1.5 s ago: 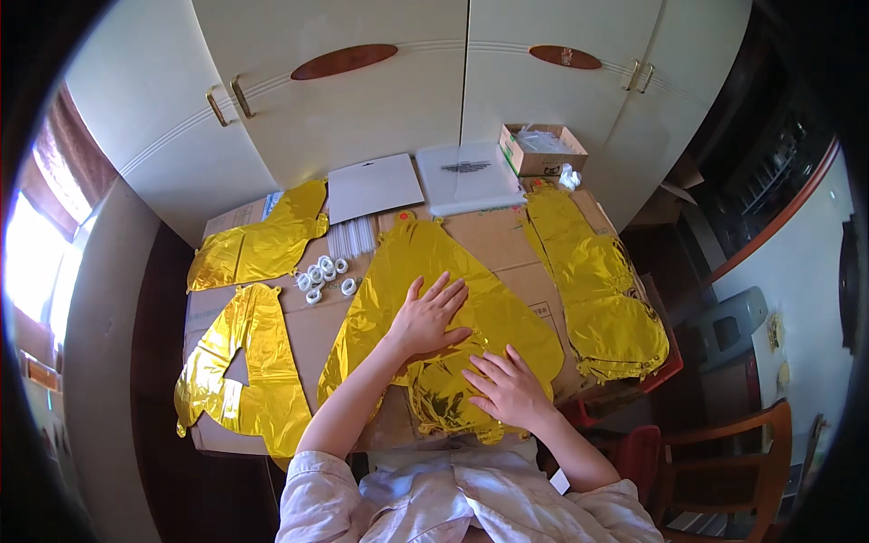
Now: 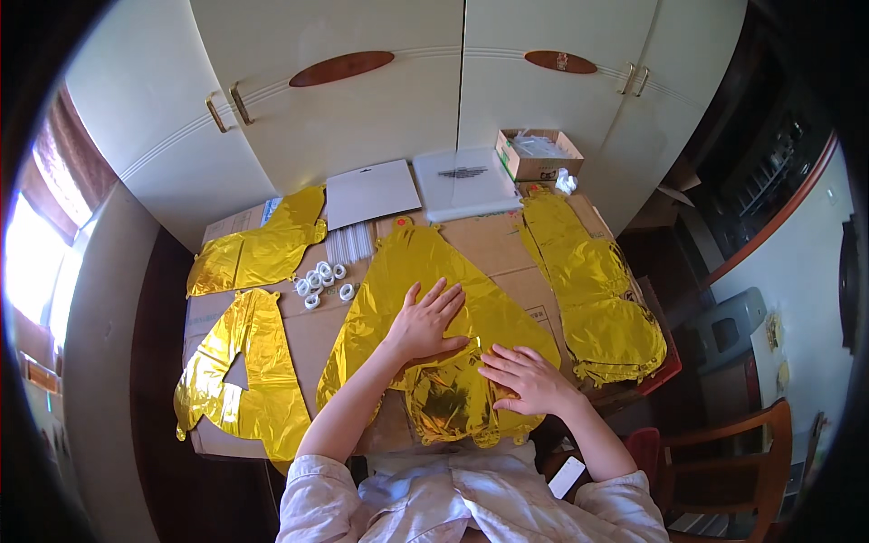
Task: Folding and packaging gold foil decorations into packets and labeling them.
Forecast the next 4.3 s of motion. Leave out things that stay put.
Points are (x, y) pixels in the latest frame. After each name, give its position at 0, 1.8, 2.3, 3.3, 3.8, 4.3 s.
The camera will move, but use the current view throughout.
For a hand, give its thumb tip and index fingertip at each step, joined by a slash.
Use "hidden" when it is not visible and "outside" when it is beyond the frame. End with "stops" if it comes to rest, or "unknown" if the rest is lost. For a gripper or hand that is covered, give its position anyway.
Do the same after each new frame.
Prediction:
left hand: (466, 340)/(460, 291) (458, 389)/(450, 356) (449, 351)/(445, 324) (443, 340)/(441, 317) (460, 328)/(464, 312) (456, 321)/(457, 293)
right hand: (494, 405)/(482, 368) (468, 333)/(463, 315) (468, 337)/(464, 313) (470, 338)/(458, 290) (474, 339)/(455, 285) (472, 332)/(461, 287)

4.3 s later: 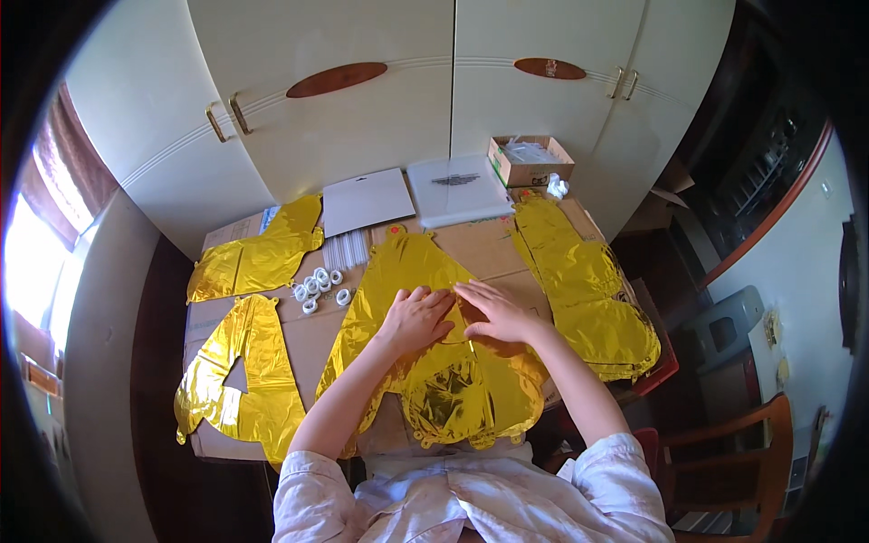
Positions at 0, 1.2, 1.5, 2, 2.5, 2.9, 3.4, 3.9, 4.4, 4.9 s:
left hand: (450, 324)/(450, 297) (435, 376)/(438, 324) (433, 382)/(438, 324) (430, 383)/(439, 324) unknown
right hand: (466, 335)/(455, 291) (458, 365)/(462, 359) (458, 367)/(461, 357) (478, 405)/(473, 378) (487, 420)/(474, 363) (490, 428)/(472, 362) (531, 425)/(537, 418) (471, 448)/(473, 439) (486, 414)/(478, 396) (484, 418)/(470, 381)

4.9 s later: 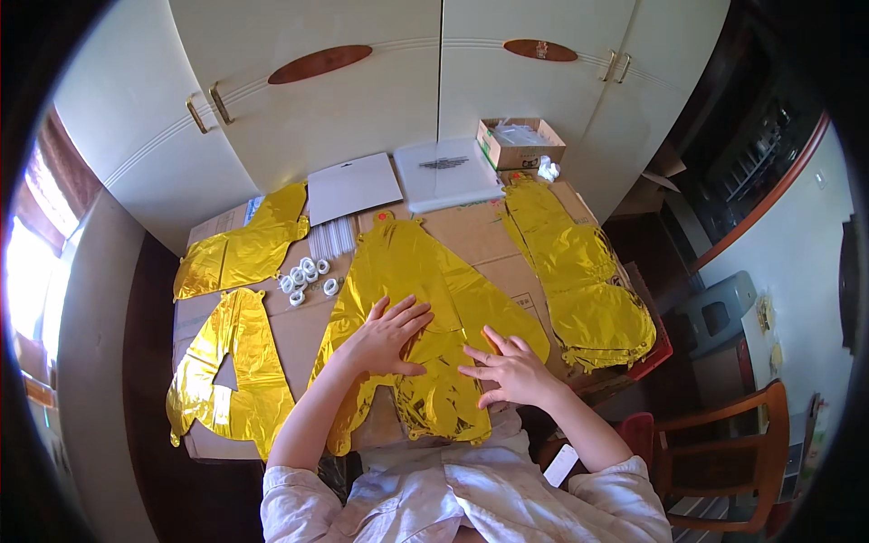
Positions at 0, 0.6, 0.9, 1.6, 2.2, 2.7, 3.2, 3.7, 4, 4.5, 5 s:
large gold foil balloon: (422, 330) (421, 331) (421, 332) (422, 332) (421, 331) (415, 326) (415, 328) (416, 329) (414, 329) (399, 325) (401, 328)
left hand: (423, 373)/(428, 313) (448, 366)/(452, 332) (449, 374)/(462, 354) (450, 378)/(469, 358) (450, 377)/(469, 358) (451, 378)/(471, 358) (451, 378)/(470, 357) (449, 378)/(470, 357) (451, 376)/(463, 353) (423, 340)/(417, 338) (412, 347)/(403, 347)
right hand: (479, 407)/(463, 370) (479, 407)/(458, 363) (477, 405)/(471, 344) (495, 416)/(481, 399) (491, 410)/(483, 404) (453, 312)/(446, 296) (457, 319)/(439, 282) (518, 342)/(532, 307) (513, 340)/(520, 309) (425, 377)/(425, 354) (461, 311)/(457, 284)

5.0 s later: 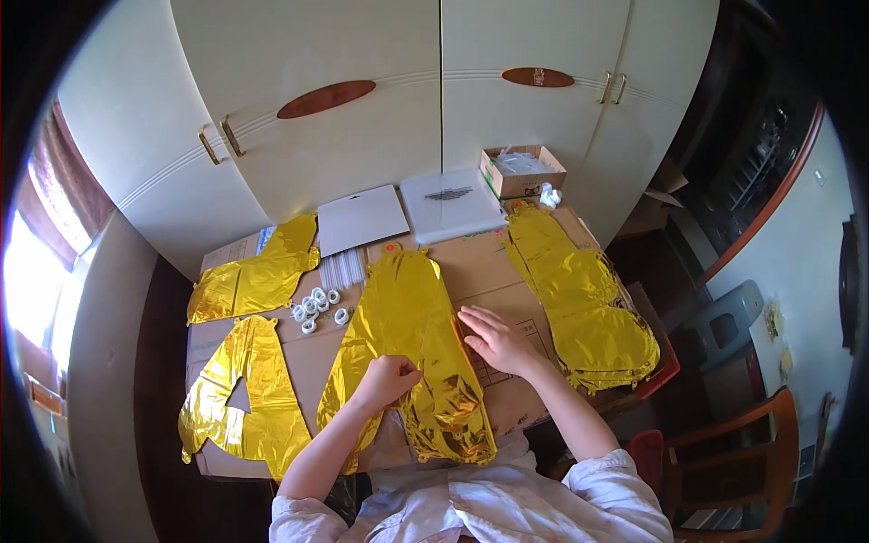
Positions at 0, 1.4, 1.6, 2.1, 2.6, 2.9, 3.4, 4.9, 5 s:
left hand: (419, 374)/(411, 374) (453, 354)/(454, 329) (455, 335)/(452, 310) (444, 318)/(440, 287) (443, 316)/(438, 287) (442, 310)/(437, 281) (439, 328)/(432, 271) (451, 335)/(433, 270) (453, 333)/(432, 270)
right hand: (466, 339)/(462, 313) (451, 367)/(446, 337) stops

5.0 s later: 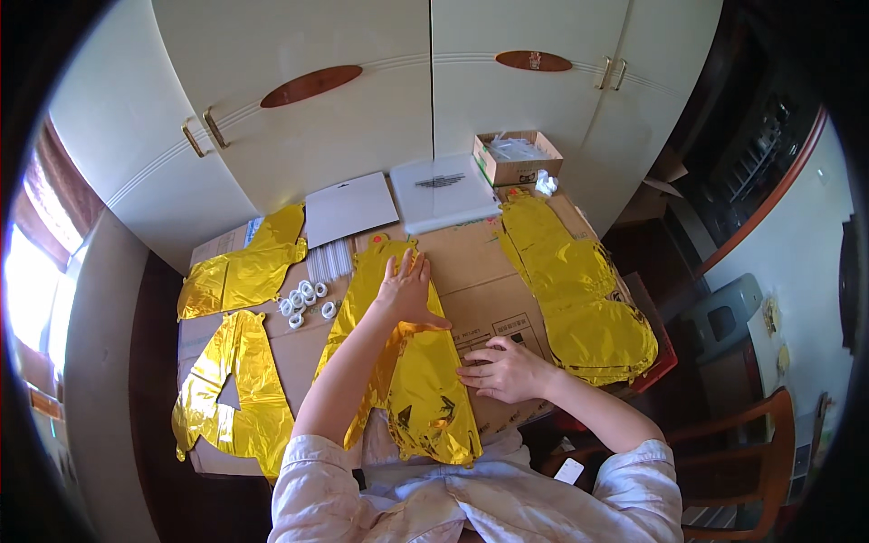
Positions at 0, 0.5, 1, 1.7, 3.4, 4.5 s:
large gold foil balloon: (405, 350) (404, 346) (411, 350) (408, 357) (430, 355) (449, 347)
left hand: (444, 326)/(424, 260) (434, 290)/(415, 246) (417, 261)/(395, 226) (399, 392)/(386, 360) (367, 421)/(360, 428) (408, 345)/(399, 313)
right hand: (479, 393)/(465, 380) (477, 393)/(464, 379) (483, 392)/(471, 381) (458, 366)/(456, 333) (429, 376)/(413, 358) (465, 362)/(461, 361)

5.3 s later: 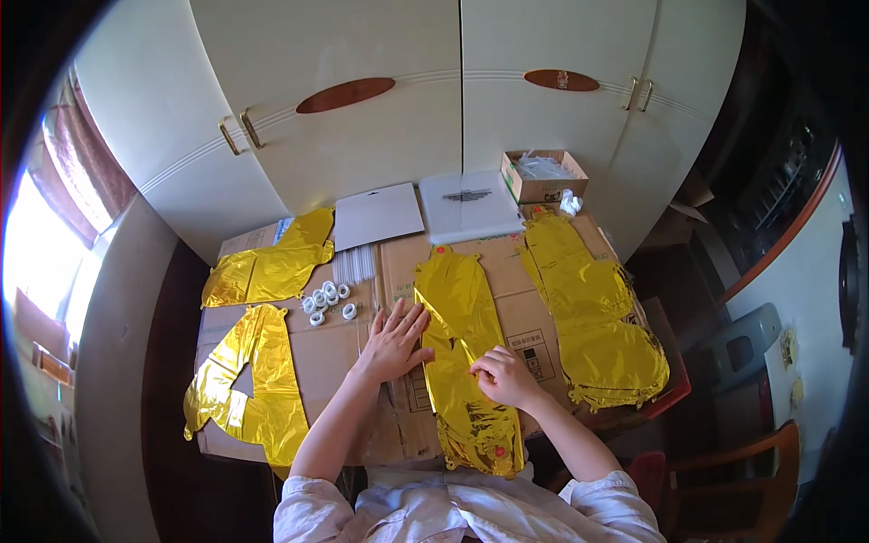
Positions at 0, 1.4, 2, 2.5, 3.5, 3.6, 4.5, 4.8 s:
right hand: (482, 373)/(477, 372) (486, 372)/(482, 373) (485, 374)/(480, 371) (443, 405)/(427, 387) (449, 426)/(428, 417) stops

